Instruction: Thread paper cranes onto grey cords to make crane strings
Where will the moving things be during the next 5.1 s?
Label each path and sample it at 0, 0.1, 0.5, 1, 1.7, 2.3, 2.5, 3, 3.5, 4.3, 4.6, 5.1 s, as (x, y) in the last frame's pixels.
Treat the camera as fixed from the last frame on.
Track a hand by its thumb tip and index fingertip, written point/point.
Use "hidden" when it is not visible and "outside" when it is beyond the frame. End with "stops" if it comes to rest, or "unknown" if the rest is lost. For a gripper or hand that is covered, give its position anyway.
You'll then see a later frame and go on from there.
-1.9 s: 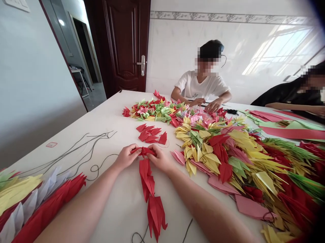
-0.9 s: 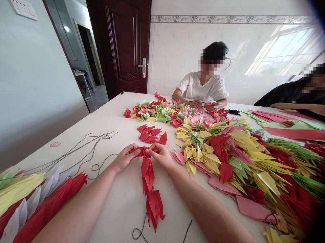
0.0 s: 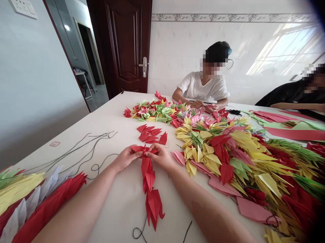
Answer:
red paper crane string on grey cord: (150, 182) (150, 182) (150, 183) (150, 183) (149, 183) (150, 183) (149, 183) (149, 183) (149, 182) (149, 182) (148, 180) (142, 173)
left hand: (143, 152)/(143, 152) (143, 153)/(141, 154) (143, 153)/(138, 156) (142, 152)/(135, 156) (142, 150)/(133, 155) (144, 154)/(134, 155) (144, 155)/(134, 155) (144, 153)/(136, 155) (143, 152)/(136, 155) (142, 149)/(137, 152) (138, 143)/(135, 146) (136, 142)/(132, 145)
right hand: (145, 153)/(149, 153) (145, 153)/(150, 153) (144, 153)/(150, 152) (145, 154)/(150, 155) (144, 150)/(151, 153) (146, 153)/(151, 150) (145, 155)/(151, 150) (146, 153)/(151, 150) (146, 153)/(151, 150) (148, 148)/(150, 147) (150, 149)/(152, 150) (144, 162)/(143, 156)

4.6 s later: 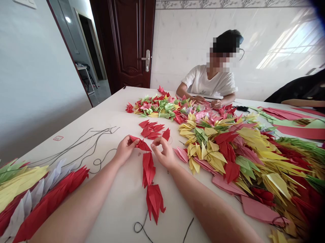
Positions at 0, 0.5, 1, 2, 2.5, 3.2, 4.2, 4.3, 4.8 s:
red paper crane string on grey cord: (150, 176) (144, 169) (144, 168) (141, 167) (142, 168) (141, 168) (145, 165) (145, 164) (141, 162)
left hand: (140, 139)/(137, 142) (138, 138)/(134, 141) (137, 138)/(135, 141) (138, 140)/(136, 141) (138, 138)/(136, 141) (136, 137)/(135, 139) (131, 136)/(128, 134) (130, 136)/(126, 131) (140, 142)/(140, 145)
right hand: (152, 145)/(154, 146) (146, 158)/(145, 152) (147, 156)/(144, 150) (141, 158)/(142, 147) (141, 158)/(141, 147) (140, 159)/(140, 148) (146, 154)/(146, 142) (147, 152)/(148, 141) (147, 149)/(148, 141)

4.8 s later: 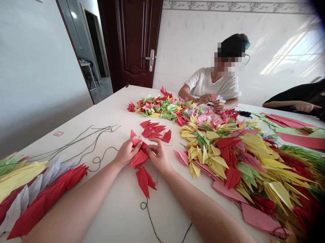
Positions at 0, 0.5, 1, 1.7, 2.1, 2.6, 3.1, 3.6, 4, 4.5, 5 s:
right hand: (147, 149)/(149, 141) (146, 147)/(148, 147) (149, 144)/(150, 147) (144, 150)/(148, 151) (144, 151)/(149, 149) (145, 147)/(149, 150) (146, 147)/(149, 149) (148, 145)/(149, 149) (145, 147)/(149, 149) (145, 151)/(148, 153) (147, 147)/(150, 143)

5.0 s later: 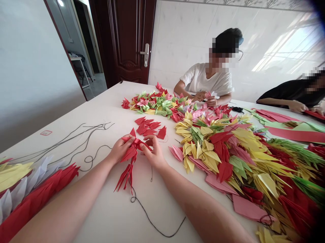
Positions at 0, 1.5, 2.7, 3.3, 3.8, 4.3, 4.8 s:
red paper crane string on grey cord: (131, 157) (134, 157) (139, 152) stops
left hand: (135, 137)/(134, 144) (138, 140)/(137, 145) (142, 153)/(138, 143) (138, 140)/(134, 146) (136, 140)/(134, 146) (138, 143)/(131, 146) (139, 144)/(136, 146)
right hand: (141, 145)/(144, 141) (142, 151)/(138, 152) (147, 146)/(148, 148) (145, 146)/(143, 147) (143, 143)/(145, 146) stops

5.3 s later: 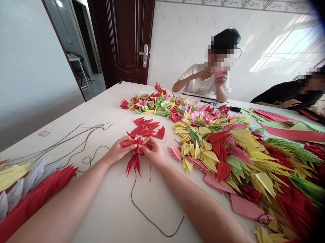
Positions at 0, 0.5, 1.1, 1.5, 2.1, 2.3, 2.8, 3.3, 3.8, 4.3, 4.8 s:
left hand: (137, 145)/(134, 146) (137, 144)/(134, 147) (134, 139)/(133, 144) (132, 137)/(131, 138) (134, 138)/(132, 140) (134, 139)/(133, 141) (135, 139)/(134, 141) (137, 141)/(135, 143) (134, 139)/(132, 142) (135, 139)/(134, 143) (137, 145)/(136, 142)
right hand: (139, 146)/(144, 145) (141, 143)/(145, 144) (139, 145)/(142, 146) (137, 150)/(138, 146) (138, 150)/(138, 146) (138, 150)/(138, 146) (140, 151)/(138, 149) (140, 152)/(137, 149) (138, 149)/(139, 147) (143, 146)/(142, 145) (140, 144)/(143, 146)

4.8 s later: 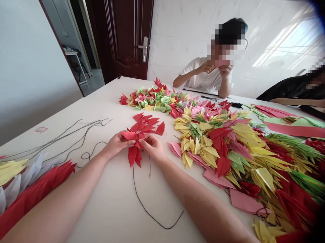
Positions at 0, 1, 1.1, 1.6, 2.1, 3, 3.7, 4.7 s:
right hand: (139, 140)/(143, 142) (137, 143)/(143, 143) (137, 143)/(142, 143) (138, 142)/(142, 144) (135, 143)/(140, 143) stops

